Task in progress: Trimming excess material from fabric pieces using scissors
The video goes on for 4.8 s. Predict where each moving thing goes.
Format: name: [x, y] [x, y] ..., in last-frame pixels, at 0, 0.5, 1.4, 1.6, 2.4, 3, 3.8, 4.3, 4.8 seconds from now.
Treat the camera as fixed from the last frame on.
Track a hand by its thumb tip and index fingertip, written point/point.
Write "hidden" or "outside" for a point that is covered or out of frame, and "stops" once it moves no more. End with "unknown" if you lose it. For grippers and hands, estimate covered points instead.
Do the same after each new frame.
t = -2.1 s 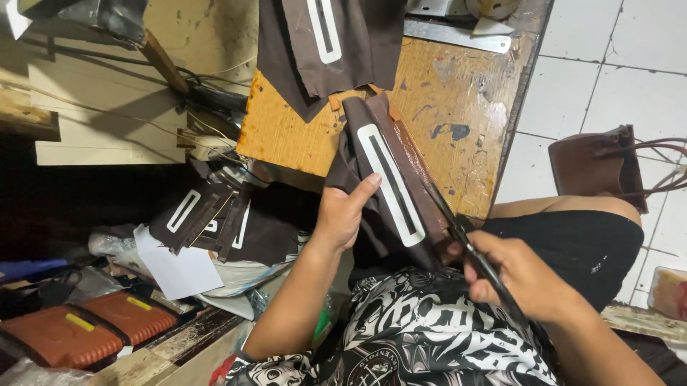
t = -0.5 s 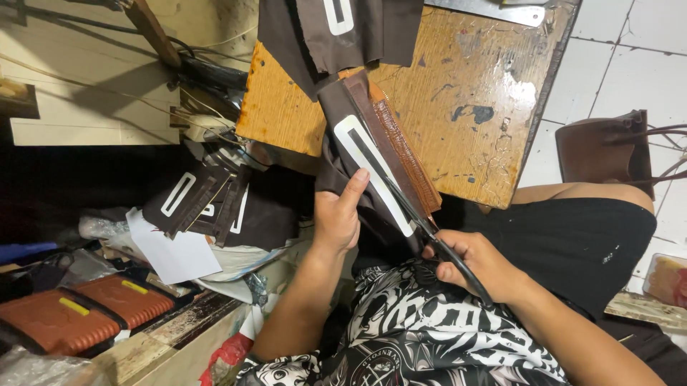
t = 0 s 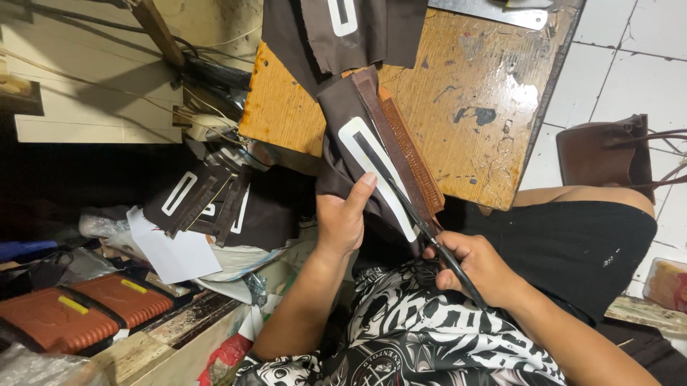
brown fabric panel with white slot frame and tan leather trim: [378, 176] [384, 178] [391, 182] [395, 183] [382, 203] [380, 205] [384, 207] [388, 207] [391, 208]
left hand: [375, 170]/[356, 144] [386, 176]/[362, 143] [395, 185]/[372, 149] [398, 182]/[378, 145] [357, 174]/[347, 141] [372, 179]/[355, 150] [377, 182]/[366, 152] [382, 184]/[370, 151] [388, 183]/[375, 147]
right hand: [429, 281]/[432, 261] [430, 280]/[431, 260] [429, 280]/[432, 255] [429, 280]/[431, 256] [425, 286]/[434, 262] [437, 290]/[434, 266] [443, 296]/[443, 270] [447, 296]/[441, 269] [437, 295]/[441, 266]

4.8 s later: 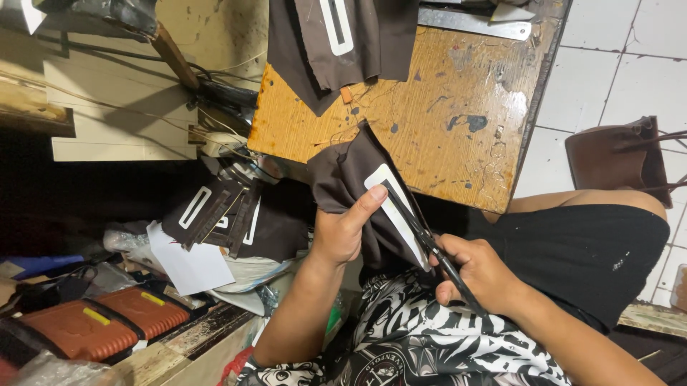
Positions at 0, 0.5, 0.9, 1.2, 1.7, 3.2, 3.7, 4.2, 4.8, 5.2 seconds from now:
black-handled scissors: [432, 243] [432, 244] [432, 243] [432, 243] [433, 245] [447, 258] [449, 259] [449, 257] [521, 186] [598, 163]
brown fabric panel with white slot frame and tan leather trim: [384, 209] [386, 209] [387, 211] [387, 210] [387, 211] [380, 225] [381, 227] [385, 225] [386, 190] [401, 177]
left hand: [380, 186]/[368, 153] [383, 190]/[370, 159] [379, 191]/[365, 155] [370, 184]/[357, 149] [377, 188]/[363, 153] [376, 203]/[363, 154] [381, 205]/[373, 157] [382, 202]/[372, 158] [343, 188]/[344, 167] [341, 196]/[336, 177]
right hand: [433, 294]/[439, 267] [437, 294]/[437, 267] [428, 296]/[432, 265] [432, 300]/[434, 266] [432, 300]/[434, 266] [457, 307]/[447, 273] [460, 307]/[449, 270] [449, 308]/[445, 265] [456, 226]/[479, 210] [502, 193]/[527, 180]

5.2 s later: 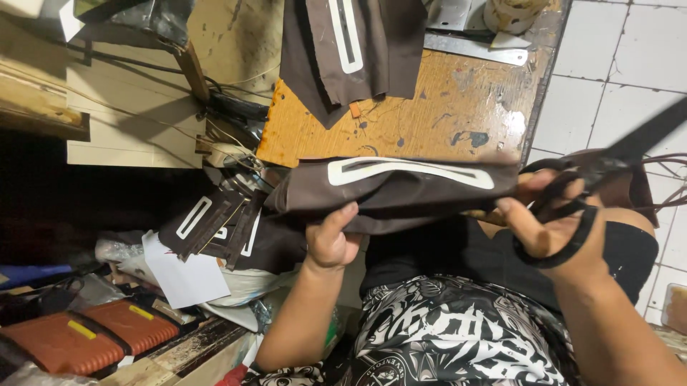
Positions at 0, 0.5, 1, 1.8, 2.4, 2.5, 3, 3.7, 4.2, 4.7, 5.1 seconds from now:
black-handled scissors: [593, 175] [558, 178] [582, 203] [452, 263] [451, 264] [449, 262] [468, 279] [548, 244] [545, 230] [488, 205] [456, 167]
brown fabric panel with white slot frame and tan leather trim: [408, 187] [439, 213] [438, 209] [447, 207] [447, 208] [446, 208] [442, 211] [368, 190] [369, 37] [374, 66] [374, 66]
left hand: [349, 204]/[344, 186] [350, 220]/[378, 213] [377, 212]/[376, 203] [395, 213]/[391, 204] [395, 214]/[393, 203] [395, 214]/[393, 202] [370, 210]/[379, 209] [312, 166]/[320, 144] [296, 65]/[296, 91] [269, 159]/[261, 148] [290, 187]/[293, 173]
right hand: [504, 203]/[527, 191] [525, 214]/[535, 197] [540, 236]/[561, 221] [451, 304]/[451, 281] [450, 307]/[449, 279] [445, 306]/[447, 278] [474, 328]/[485, 298] [572, 291]/[518, 258] [562, 267]/[515, 243] [481, 234]/[494, 205] [474, 190]/[482, 159]

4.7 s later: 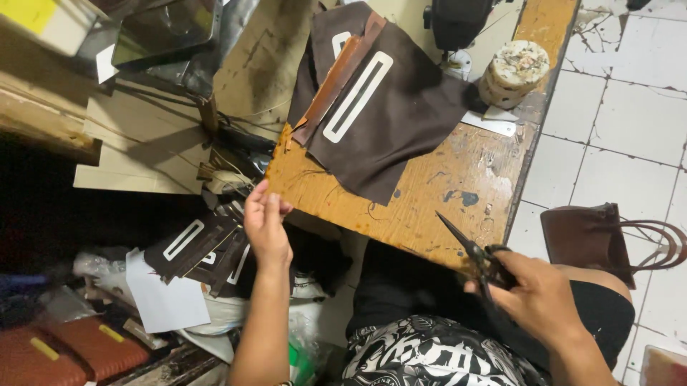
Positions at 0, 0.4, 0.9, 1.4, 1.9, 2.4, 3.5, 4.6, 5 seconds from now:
black-handled scissors: [478, 259] [449, 220] stops
dark brown fabric panel with white slot frame: [240, 266] [240, 266] [240, 266] [240, 266] [240, 266] [240, 266] [240, 266] [240, 266] [243, 252]
left hand: [273, 196]/[266, 185] [290, 225]/[294, 212] [397, 261]/[405, 254] [380, 271]/[403, 276] [356, 248]/[388, 289] [377, 260]/[398, 260] [368, 265]/[372, 271] [250, 247]/[236, 244] [240, 255]/[223, 245]
right hand: [470, 288]/[483, 260] [465, 245]/[474, 216] [543, 264]/[448, 223] [466, 298]/[387, 260] [388, 357]/[382, 265] [392, 352]/[408, 266] [391, 350]/[393, 259] [390, 291]/[387, 281] [395, 289]/[384, 282]

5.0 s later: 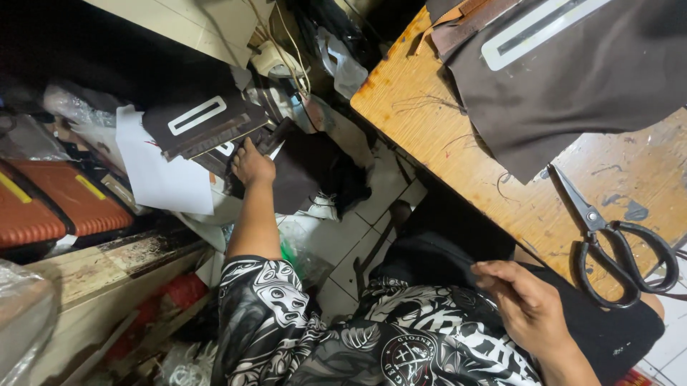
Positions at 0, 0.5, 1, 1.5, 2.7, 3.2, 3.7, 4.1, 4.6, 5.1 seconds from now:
black-handled scissors: [597, 227] [597, 227] [597, 227] [600, 233] [602, 342] [568, 348] [567, 346] [571, 346] [562, 339] [552, 332]
dark brown fabric panel with white slot frame: [292, 167] [293, 189] [384, 271] hidden outside hidden outside outside hidden outside
left hand: [264, 157]/[247, 138] [264, 172]/[263, 170] [274, 178]/[280, 174] [388, 246]/[382, 174] [560, 266]/[554, 232] [594, 301]/[597, 285] [589, 291]/[584, 277] [590, 291]/[587, 268] [598, 295]/[589, 271] [566, 272]/[559, 258]
right hand: [493, 283]/[484, 272] [489, 301]/[504, 275] [528, 329]/[549, 296] [624, 293]/[652, 279] outside/[581, 362] outside/[548, 358] outside/[544, 355] outside/[549, 354] outside/[541, 352] outside/[533, 347]

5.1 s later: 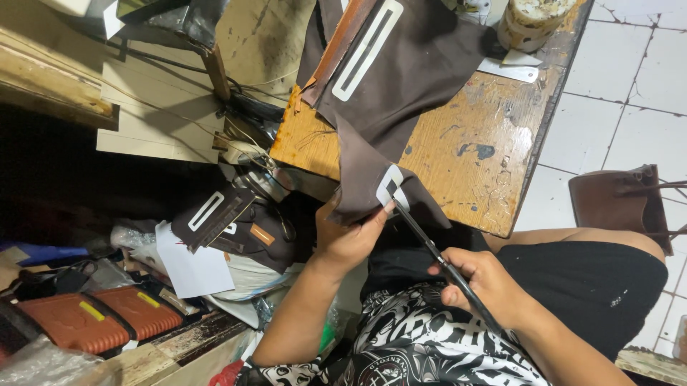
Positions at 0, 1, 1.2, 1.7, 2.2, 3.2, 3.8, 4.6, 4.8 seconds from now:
right hand: [443, 292]/[433, 279] [435, 292]/[439, 272] [430, 290]/[446, 275] [427, 290]/[445, 277] [424, 290]/[430, 271] [436, 290]/[424, 270] [440, 294]/[432, 272] stops

